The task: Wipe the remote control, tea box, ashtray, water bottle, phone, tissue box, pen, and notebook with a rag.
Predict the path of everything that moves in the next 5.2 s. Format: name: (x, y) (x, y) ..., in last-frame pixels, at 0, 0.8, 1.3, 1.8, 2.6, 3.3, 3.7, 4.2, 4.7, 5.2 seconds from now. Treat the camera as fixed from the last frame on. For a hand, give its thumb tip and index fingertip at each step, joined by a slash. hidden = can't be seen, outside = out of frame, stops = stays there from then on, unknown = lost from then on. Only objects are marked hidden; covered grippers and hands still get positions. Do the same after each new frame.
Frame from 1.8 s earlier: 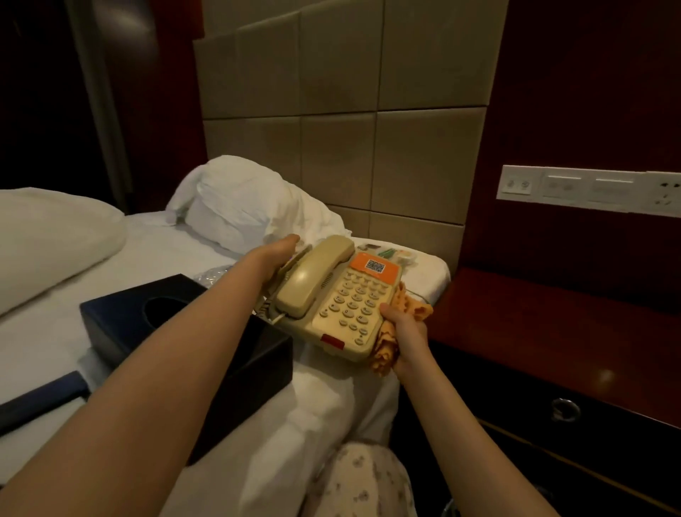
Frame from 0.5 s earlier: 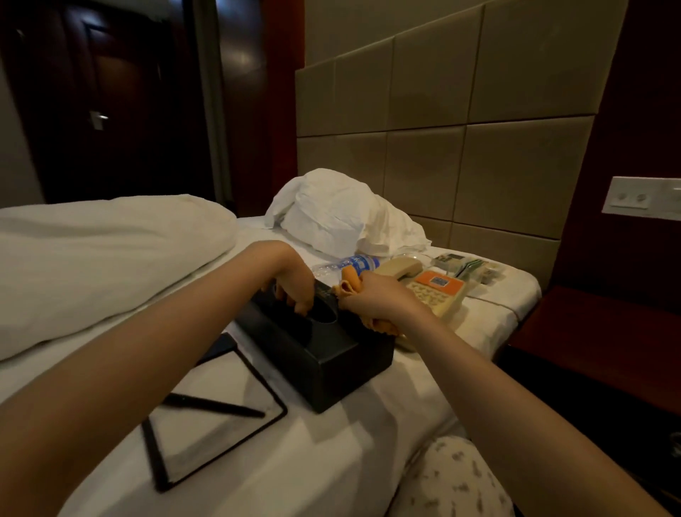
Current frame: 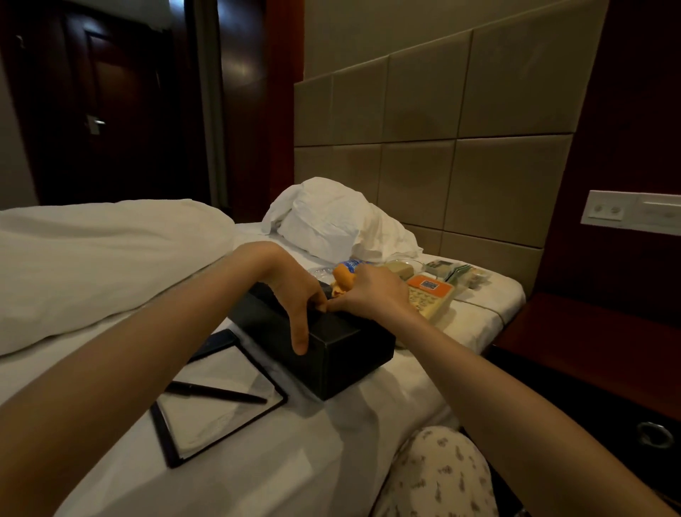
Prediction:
orange rag: (344, 279) (570, 283) (611, 348) (591, 344) (586, 299) (525, 290) (526, 295) (556, 344) (608, 349) (640, 381)
black tissue box: (317, 335) (513, 299) (559, 326) (560, 338) (564, 338) (553, 339) (558, 338) (565, 330) (565, 340) (559, 337)
left hand: (306, 344)/(323, 316) (575, 372)/(554, 314) (583, 401)/(568, 344) (562, 407)/(561, 351) (560, 394)/(564, 346) (573, 383)/(570, 335) (575, 380)/(546, 304) (573, 384)/(555, 295) (569, 377)/(568, 326) (597, 333)/(573, 327)
right hand: (319, 298)/(355, 290) (537, 293)/(585, 292) (618, 348)/(619, 344) (595, 344)/(607, 318) (589, 302)/(593, 298) (529, 298)/(529, 300) (520, 306)/(526, 315) (539, 337)/(541, 343) (593, 345)/(589, 348) (624, 353)/(632, 363)

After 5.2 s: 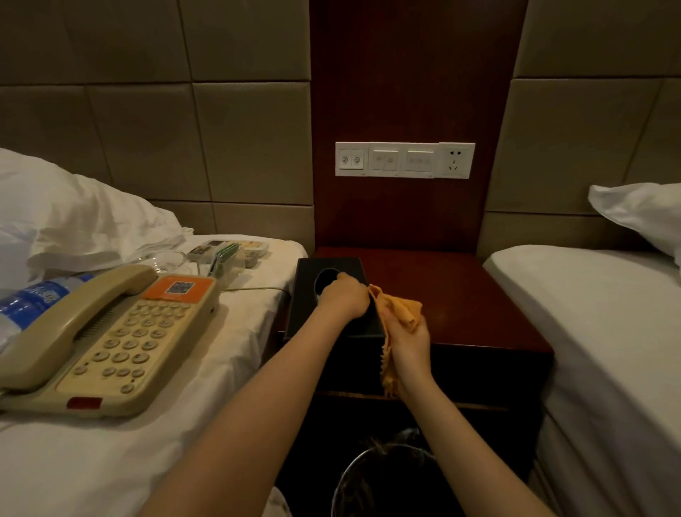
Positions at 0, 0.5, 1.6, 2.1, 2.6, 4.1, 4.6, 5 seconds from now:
orange rag: (396, 322) (394, 288) (345, 283) (297, 344) (317, 344) (460, 289) (441, 284) (426, 280)
black tissue box: (332, 303) (329, 313) (357, 374) (387, 430) (406, 433) (365, 335) (386, 320) (379, 327)
left hand: (360, 287)/(344, 284) (361, 282)/(357, 301) (368, 394)/(326, 393) (381, 465)/(351, 439) (394, 464)/(377, 437) (368, 317)/(325, 346) (367, 272)/(372, 312) (372, 276)/(364, 319)
right hand: (381, 302)/(389, 306) (389, 283)/(393, 286) (330, 291)/(328, 293) (299, 348)/(311, 345) (327, 334)/(335, 337) (432, 295)/(430, 295) (380, 309)/(369, 322) (424, 262)/(401, 266)

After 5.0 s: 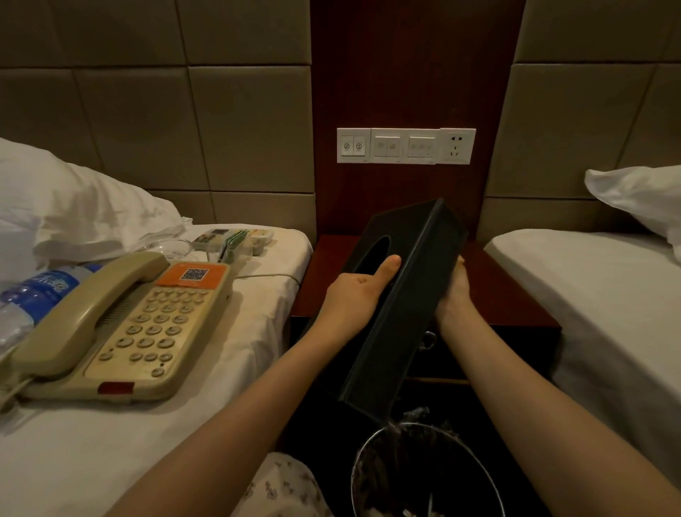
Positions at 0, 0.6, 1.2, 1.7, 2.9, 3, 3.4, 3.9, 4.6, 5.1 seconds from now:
orange rag: (443, 260) (421, 255) hidden hidden (457, 333) (458, 311) (372, 304) (220, 414) (115, 359) (36, 411)
black tissue box: (402, 305) (364, 293) (344, 274) (351, 274) (353, 290) (339, 289) (219, 283) outside outside outside
left hand: (395, 255)/(386, 298) (352, 239)/(355, 271) (327, 229)/(337, 263) (331, 225)/(342, 263) (368, 274)/(331, 300) (353, 278)/(316, 299) (208, 232)/(174, 275) outside outside outside
right hand: (440, 242)/(419, 247) (394, 250)/(380, 256) (353, 291)/(342, 305) (358, 325)/(345, 325) (446, 262)/(432, 268) (454, 257)/(436, 271) (343, 266)/(327, 264) (160, 428)/(172, 377) (49, 358)/(50, 312) outside

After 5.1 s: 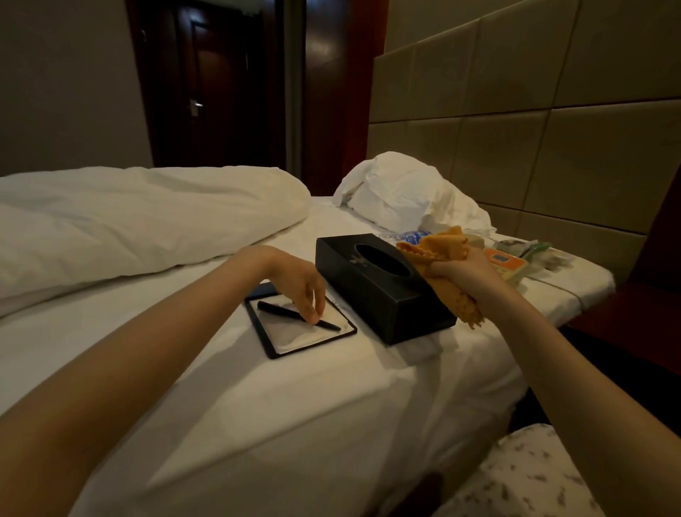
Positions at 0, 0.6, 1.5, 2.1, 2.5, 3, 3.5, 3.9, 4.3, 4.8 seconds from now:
orange rag: (447, 267) (482, 278) outside outside outside outside outside outside outside outside
black pen: (298, 316) (418, 271) (673, 444) (668, 436) (675, 505) outside outside outside outside (655, 431)
left hand: (319, 322)/(321, 317) (428, 260)/(438, 264) outside/(676, 416) (673, 425)/outside outside outside outside outside outside (668, 442)/(674, 445)
right hand: (423, 264)/(428, 243) (459, 264)/(473, 250) outside/(664, 446) outside outside outside outside outside outside outside/(676, 474)

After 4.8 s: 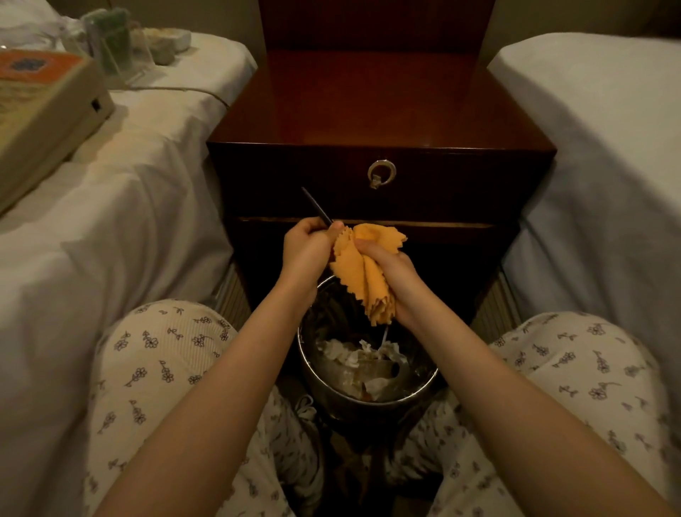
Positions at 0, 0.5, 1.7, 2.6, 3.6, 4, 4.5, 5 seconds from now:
orange rag: (366, 267) (353, 268) (3, 146) hidden hidden hidden outside (319, 106)
black pen: (326, 217) (317, 226) outside hidden hidden hidden hidden hidden
notepad in black holder: hidden hidden hidden hidden hidden hidden outside (249, 147)
left hand: (336, 222)/(340, 221) (333, 228)/(334, 230) outside unknown
right hand: (353, 240)/(350, 242) (332, 261)/(332, 239) outside unknown

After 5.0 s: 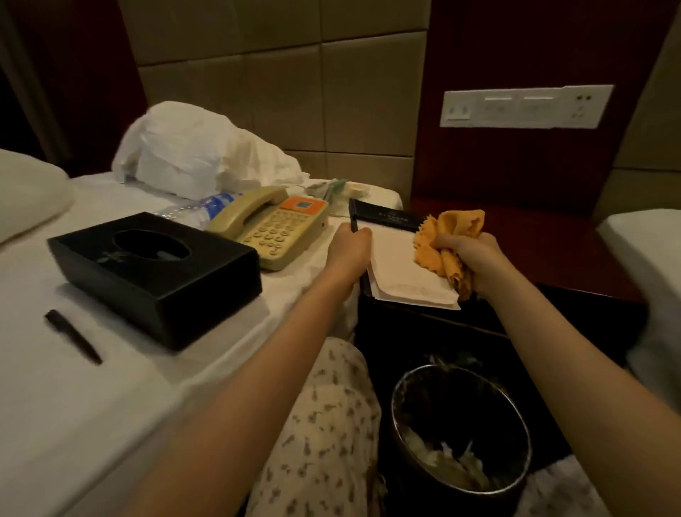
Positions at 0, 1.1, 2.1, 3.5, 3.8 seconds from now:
orange rag: (447, 245) (471, 309) (454, 353) (481, 360) (472, 348)
notepad in black holder: (404, 260) (477, 398) (452, 404) (442, 374) (446, 369)
left hand: (364, 231)/(372, 228) (469, 330)/(471, 326) (440, 356)/(435, 351) (461, 337)/(404, 326) (457, 305)/(466, 341)
right hand: (428, 241)/(439, 237) (454, 309)/(470, 301) (448, 361)/(456, 351) (458, 354)/(461, 352) (449, 336)/(450, 334)

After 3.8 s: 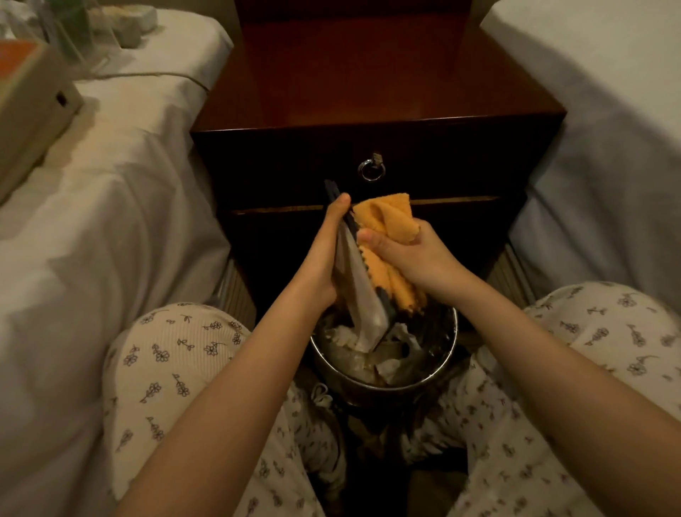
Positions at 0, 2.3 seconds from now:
orange rag: (389, 243) (346, 272)
right hand: (357, 236)/(357, 233) (324, 264)/(320, 251)

